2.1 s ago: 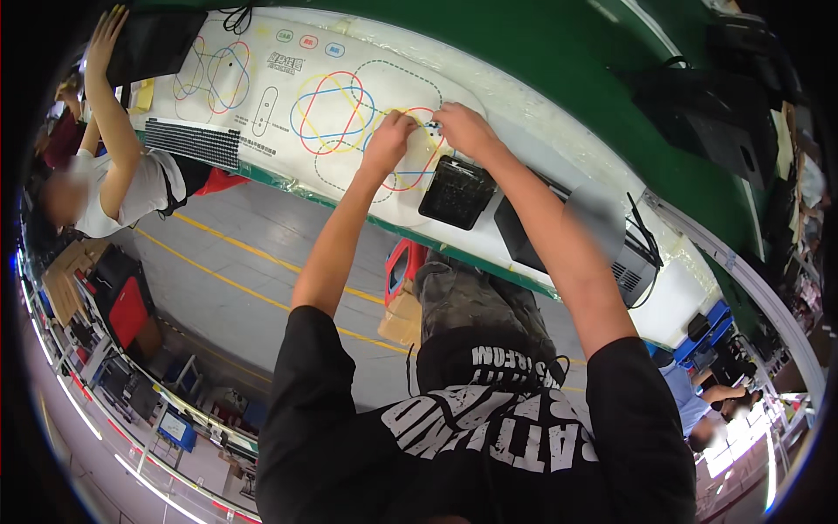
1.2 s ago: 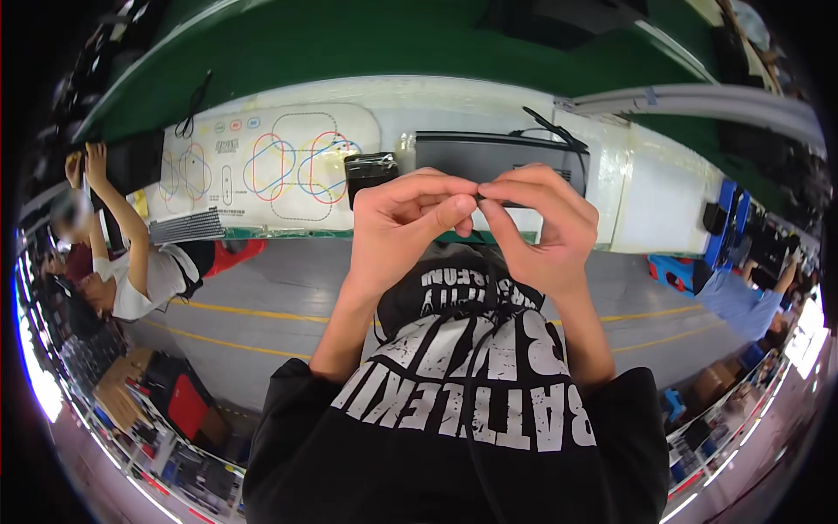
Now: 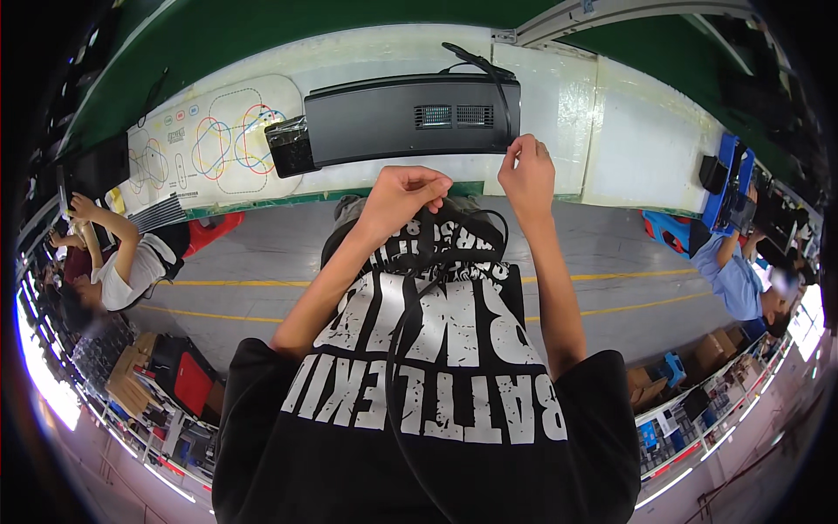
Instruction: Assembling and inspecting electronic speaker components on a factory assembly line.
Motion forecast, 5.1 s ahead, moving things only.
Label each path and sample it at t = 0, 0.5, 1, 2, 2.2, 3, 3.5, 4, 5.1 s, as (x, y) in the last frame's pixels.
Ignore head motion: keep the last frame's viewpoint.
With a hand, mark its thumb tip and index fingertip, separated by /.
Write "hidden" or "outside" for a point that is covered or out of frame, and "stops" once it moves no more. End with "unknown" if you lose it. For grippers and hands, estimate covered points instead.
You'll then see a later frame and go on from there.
small black adhesive pads: hidden hidden (441, 173) (470, 213) (471, 223) (423, 188) (397, 170) (362, 220) hidden
left hand: (446, 185)/(449, 187) (441, 174)/(446, 178) (429, 165)/(453, 183) (458, 213)/(473, 214) (464, 219)/(471, 224) (423, 183)/(429, 186) (382, 173)/(403, 163) (352, 229)/(367, 210) (354, 172)/(371, 185)
right hand: (514, 148)/(518, 147) (519, 148)/(531, 137) (518, 145)/(528, 136) (479, 221)/(499, 217) (484, 221)/(496, 224) (505, 146)/(499, 143) (498, 133)/(481, 127) (406, 183)/(397, 164) (453, 144)/(453, 139)

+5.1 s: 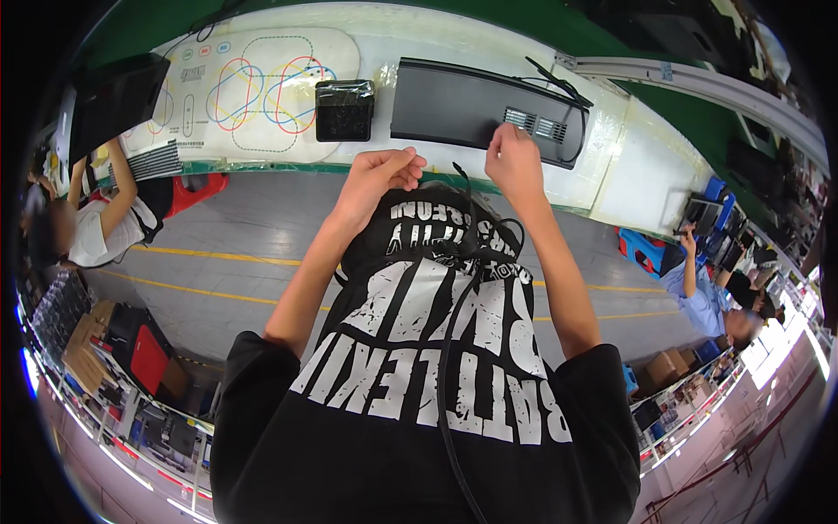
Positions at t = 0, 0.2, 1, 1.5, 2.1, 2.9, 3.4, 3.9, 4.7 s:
black speaker with power cord: (487, 110) (487, 110) (472, 109) (475, 104) (468, 118) stops
left hand: (410, 150)/(421, 166) (395, 140)/(407, 154) (359, 109)/(370, 96) (346, 81)/(348, 97) (366, 102)/(360, 98) (318, 85)/(317, 82) (310, 87)/(311, 80) (296, 76)/(293, 70) (386, 118)/(383, 110)
right hand: (497, 144)/(499, 139) (499, 142)/(506, 123) (535, 149)/(542, 147) (562, 142)/(541, 141) (562, 134)/(563, 132) (336, 84)/(332, 78) (351, 42)/(344, 34) (515, 118)/(510, 97) (571, 122)/(571, 116)

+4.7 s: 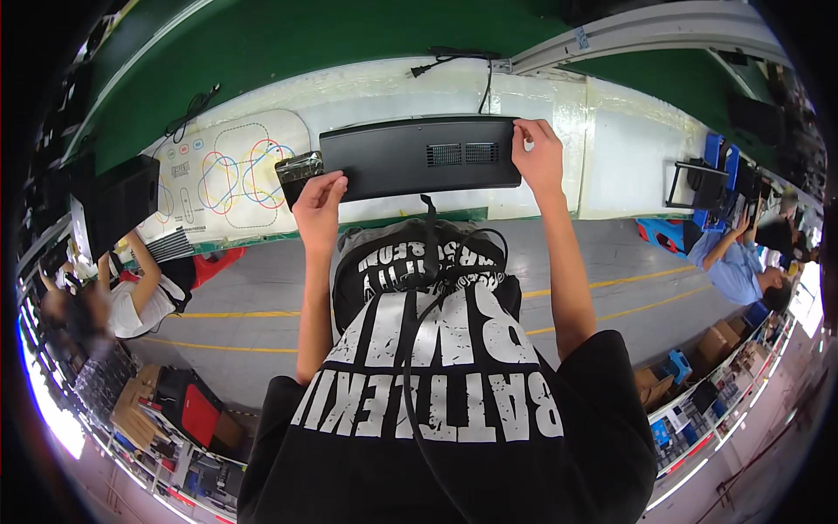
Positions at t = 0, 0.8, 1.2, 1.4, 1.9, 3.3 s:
left hand: (341, 182)/(338, 174) (338, 186)/(335, 178) (342, 184)/(340, 175) (344, 185)/(342, 176) (340, 184)/(338, 175) (400, 251)/(398, 243)
right hand: (520, 130)/(518, 123) (520, 128)/(524, 119) (524, 133)/(524, 131) (522, 131)/(523, 129) (521, 132)/(522, 126) (409, 247)/(394, 248)

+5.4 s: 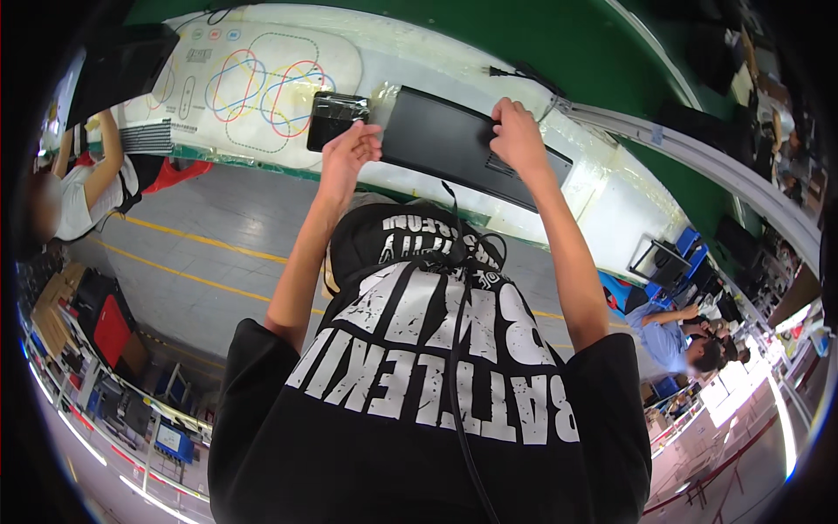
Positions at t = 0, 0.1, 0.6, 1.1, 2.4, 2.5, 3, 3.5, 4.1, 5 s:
black speaker with power cord: (471, 147) (476, 145) (466, 143) (518, 106) (608, 24) stops
black speaker with power cord: (120, 71) (120, 71) (120, 71) (120, 71) (120, 71) (120, 71) (108, 66) hidden (556, 116) (463, 162)
left hand: (360, 125)/(382, 133) (363, 124)/(374, 124) (404, 163)/(380, 110) (392, 80)/(389, 68) (326, 97)/(325, 90) (329, 98)/(325, 88) (76, 98)/(90, 82) unknown
right hand: (503, 132)/(499, 117) (499, 135)/(496, 119) (553, 134)/(532, 135) (666, 108)/(641, 97) (676, 47)/(659, 49) (674, 51)/(659, 53) (657, 88)/(647, 84) (551, 142)/(536, 134) (564, 179)/(559, 161) (537, 134)/(542, 140)

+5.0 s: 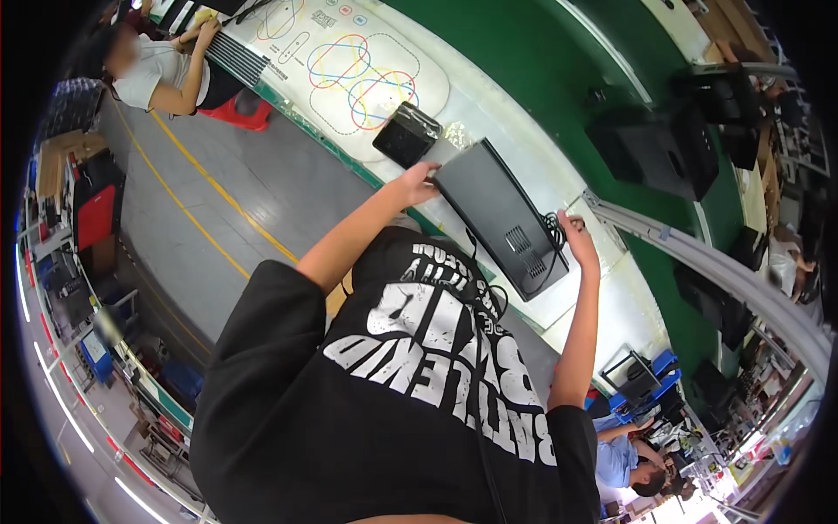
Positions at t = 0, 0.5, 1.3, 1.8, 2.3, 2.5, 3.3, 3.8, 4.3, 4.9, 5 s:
small black adhesive pads: hidden hidden hidden hidden (544, 251) (550, 275) (551, 303) (503, 311) hidden hidden hidden
left hand: (436, 164)/(442, 169) (393, 114)/(394, 111) (333, 148)/(333, 149) (361, 125)/(366, 129) (534, 248)/(543, 250) (543, 267)/(550, 271) (544, 296)/(543, 299) (500, 303)/(495, 306) (492, 263)/(489, 265) (499, 254)/(497, 261) (504, 253)/(502, 264)
right hand: (568, 215)/(569, 223) (601, 283)/(609, 282) (413, 100)/(413, 95) (440, 93)/(437, 87) (544, 261)/(560, 254) (549, 290)/(568, 282) (553, 311)/(569, 316) (504, 317)/(517, 322) (525, 292)/(531, 293) stops

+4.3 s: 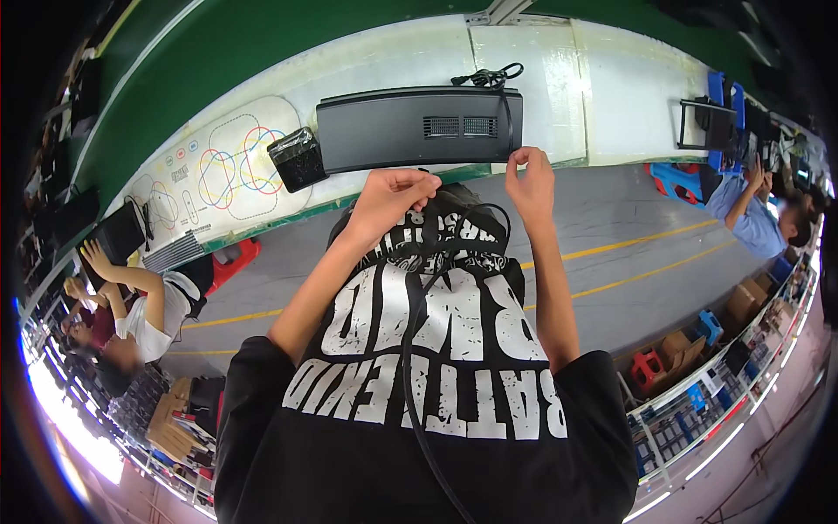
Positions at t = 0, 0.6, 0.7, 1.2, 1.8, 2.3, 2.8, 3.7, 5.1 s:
small black adhesive pads: hidden hidden hidden (428, 213) (445, 227) hidden hidden hidden hidden
left hand: (433, 182)/(439, 185) (423, 173)/(434, 177) (418, 172)/(432, 179) (414, 213)/(435, 216) (438, 229)/(448, 219) (459, 222)/(457, 223) (431, 196)/(432, 198) (337, 210)/(369, 214) (370, 170)/(382, 189)
right hand: (516, 160)/(520, 157) (517, 155)/(528, 147) (517, 154)/(528, 145) (486, 201)/(504, 178) (455, 231)/(467, 227) (495, 210)/(509, 212) (503, 163)/(505, 158) (508, 144)/(485, 130) (443, 167)/(453, 164)

